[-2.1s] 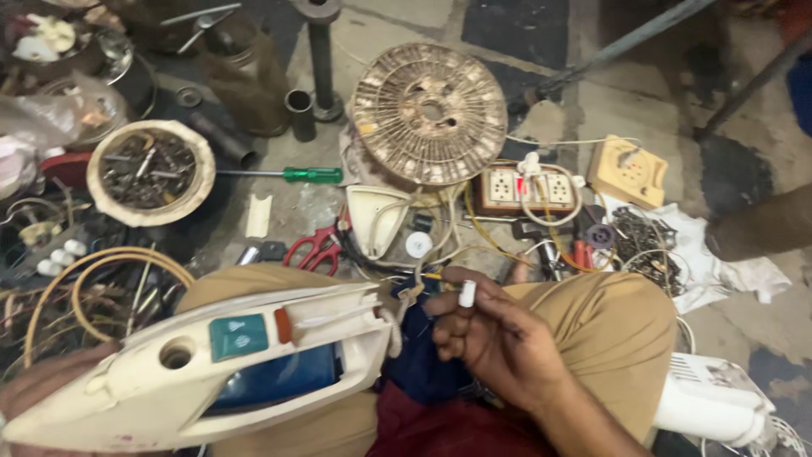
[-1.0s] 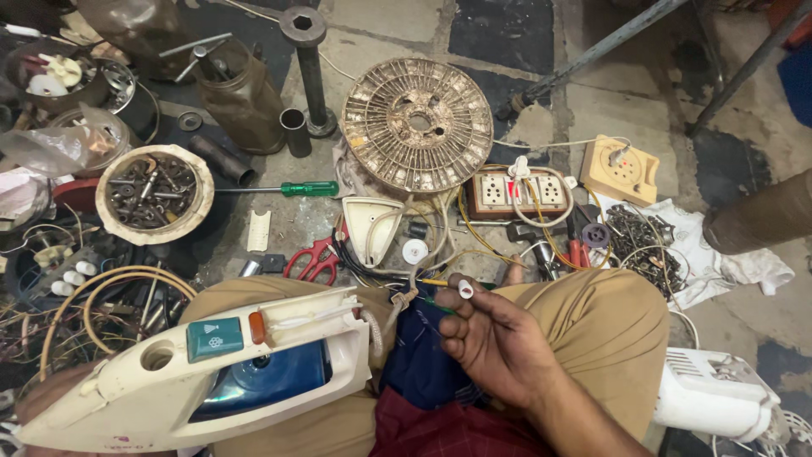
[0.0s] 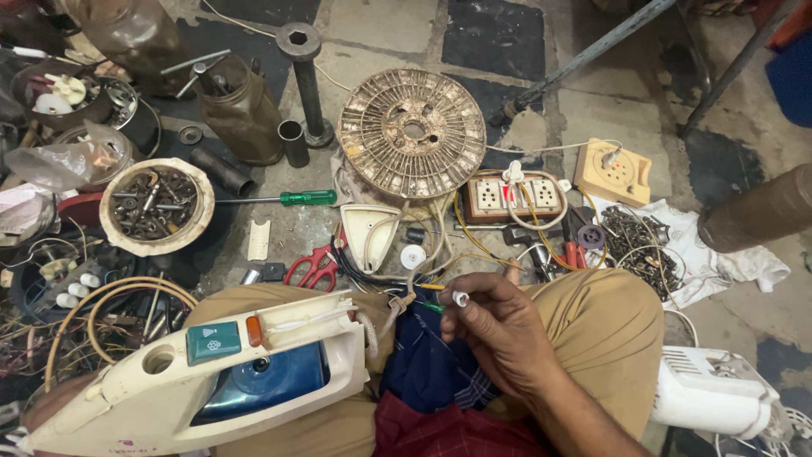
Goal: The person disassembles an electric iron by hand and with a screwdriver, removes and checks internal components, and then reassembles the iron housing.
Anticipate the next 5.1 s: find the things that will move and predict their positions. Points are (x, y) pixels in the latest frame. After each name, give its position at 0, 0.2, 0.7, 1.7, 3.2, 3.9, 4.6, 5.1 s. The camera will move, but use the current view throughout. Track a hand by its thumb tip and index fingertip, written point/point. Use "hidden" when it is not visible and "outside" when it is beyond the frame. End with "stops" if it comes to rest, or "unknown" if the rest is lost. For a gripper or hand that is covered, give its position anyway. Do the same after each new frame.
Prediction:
cream and blue electric iron: (218, 372) (217, 372) (217, 370) (221, 367) (234, 353) (225, 356) (236, 354) (248, 343)
small white plastic sleeve: (461, 300) (461, 299) (462, 297) (449, 296) hidden hidden (323, 348) (377, 314)
left hand: (141, 369)/(112, 350) (139, 368)/(108, 349) (141, 365)/(110, 348) (143, 392)/(106, 376) (137, 383)/(113, 374) (127, 388)/(110, 373) (136, 373)/(120, 359) (149, 373)/(132, 356)
right hand: (470, 308)/(459, 288) (469, 308)/(460, 290) (457, 316)/(458, 288) (457, 311)/(461, 283) (289, 353)/(279, 333) (292, 347)/(276, 333) (337, 360)/(330, 336) (389, 322)/(368, 297)

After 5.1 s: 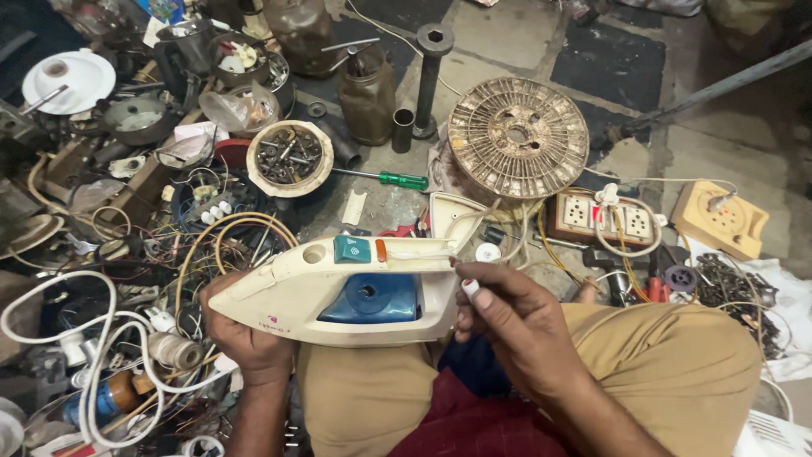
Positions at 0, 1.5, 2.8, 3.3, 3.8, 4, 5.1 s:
cream and blue electric iron: (348, 291) (350, 291) (347, 281) (322, 295) (323, 314) (316, 316) (363, 324)
small white plastic sleeve: (471, 289) hidden (391, 296) (594, 274) (542, 257) (552, 260) (641, 290)
white round dial knob with stem: (487, 254) (487, 254) (487, 254) (487, 254) (487, 254) (485, 264) (606, 276)
left hand: (272, 291)/(262, 275) (275, 291)/(260, 279) (264, 281)/(250, 270) (254, 277)/(237, 261) (234, 298)/(236, 280) (209, 311)/(220, 283) (615, 311)/(613, 234)
right hand: (482, 298)/(464, 273) (389, 297)/(385, 280) (404, 305)/(401, 285) (608, 265)/(591, 260) (545, 258)/(536, 247) (495, 267)/(493, 262) (636, 308)/(628, 278)

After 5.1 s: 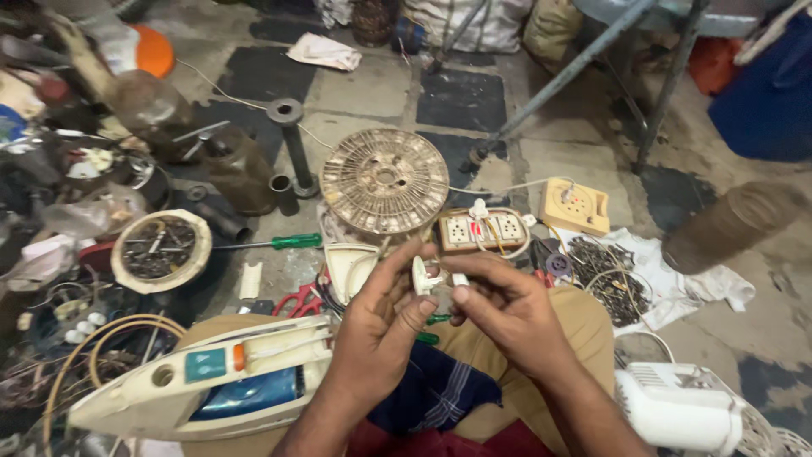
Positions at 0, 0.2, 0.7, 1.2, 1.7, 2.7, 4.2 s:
small white plastic sleeve: (459, 281) (470, 289) (458, 301) (459, 305) (449, 305) (458, 292) (438, 305)
white round dial knob with stem: (421, 277) (427, 289) (434, 296) (432, 298) (428, 296) (425, 301) (424, 307)
left hand: (429, 303)/(419, 242) (433, 317)/(425, 254) (443, 326)/(437, 265) (437, 324)/(436, 269) (428, 314)/(434, 272) (434, 333)/(430, 267) (434, 338)/(428, 275)
right hand: (459, 296)/(449, 273) (472, 304)/(469, 270) (469, 312)/(461, 291) (468, 314)/(462, 295) (464, 311)/(458, 296) (476, 287)/(460, 281) (454, 301)/(444, 291)

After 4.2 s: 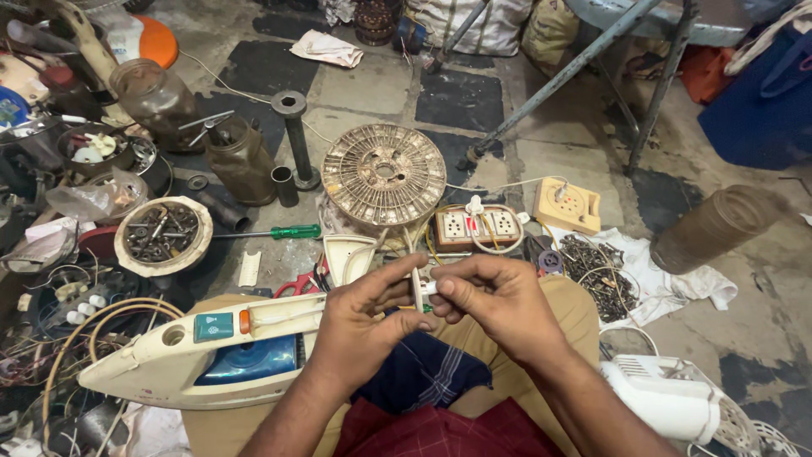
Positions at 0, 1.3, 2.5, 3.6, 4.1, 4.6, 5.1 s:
small white plastic sleeve: (431, 288) (446, 284) (507, 247) (449, 277) (451, 284) (461, 276) (444, 287)
white round dial knob with stem: (417, 289) (414, 279) (408, 272) (420, 274) (425, 280) stops
left hand: (427, 319)/(422, 257) (419, 307)/(417, 248) (411, 297)/(408, 246) (427, 295)/(422, 248) (425, 304)/(427, 252) (433, 306)/(431, 247) (429, 298)/(428, 256)
right hand: (446, 283)/(437, 275) (458, 295)/(451, 272) (495, 263)/(489, 240) (460, 284)/(453, 266) (460, 293)/(457, 274) (469, 288)/(468, 269) (457, 299)/(464, 288)

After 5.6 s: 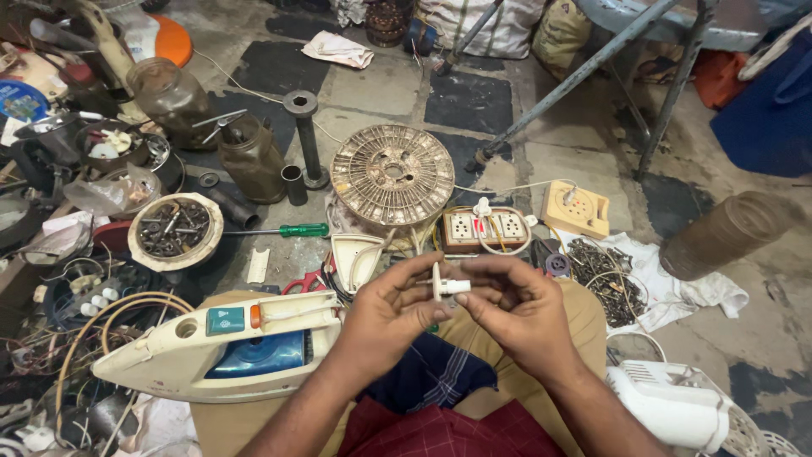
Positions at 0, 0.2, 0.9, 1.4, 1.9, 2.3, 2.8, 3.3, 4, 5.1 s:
cream and blue electric iron: (228, 350) (228, 350) (228, 350) (228, 350) (228, 350) (228, 350) (228, 350) (228, 350) (228, 350) (238, 336)
small white plastic sleeve: (458, 287) (460, 287) (473, 297) (483, 298) (477, 300) (473, 299) (474, 284) (616, 240) (504, 278) (403, 328)
white round dial knob with stem: (438, 283) (436, 292) (444, 307) (435, 301) (442, 307) (448, 308) (449, 289) (430, 272) (415, 308) (401, 304)
left hand: (440, 308)/(440, 258) (450, 323)/(443, 261) (452, 325)/(459, 274) (453, 325)/(444, 270) (456, 325)/(457, 273) (451, 328)/(457, 277) (465, 315)/(457, 259) (451, 291)/(426, 253) (458, 343)/(432, 303) (216, 338)/(172, 298)
right hand: (466, 301)/(465, 272) (468, 311)/(469, 263) (471, 313)/(464, 288) (480, 313)/(473, 289) (476, 316)/(468, 292) (469, 316)/(463, 293) (474, 302)/(467, 280) (622, 248)/(615, 241) (518, 280)/(511, 282) (411, 322)/(403, 318)

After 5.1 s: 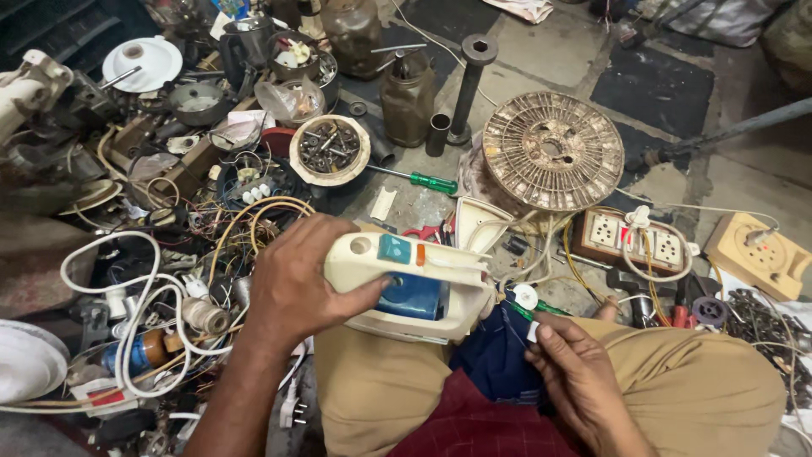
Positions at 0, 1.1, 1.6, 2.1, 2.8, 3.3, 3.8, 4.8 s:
cream and blue electric iron: (396, 286) (349, 258) (339, 261) (334, 226) (478, 130) (446, 183) (453, 205) (467, 190)
small white plastic sleeve: (533, 331) (469, 265) (427, 202) (388, 143) hidden hidden (477, 222) (571, 262)
left hand: (384, 282)/(357, 231) (338, 261)/(306, 218) (338, 275)/(307, 220) (277, 283)/(232, 243) (450, 171)/(407, 120) (349, 165)/(399, 140) (366, 159)/(427, 145) (417, 185)/(452, 184)
right hand: (547, 330)/(535, 320) (470, 280)/(474, 258) (376, 193)/(384, 172) (389, 134)/(401, 129) (558, 120)/(542, 127) (535, 187)/(529, 178) (488, 243)/(491, 215) (583, 268)/(573, 253)

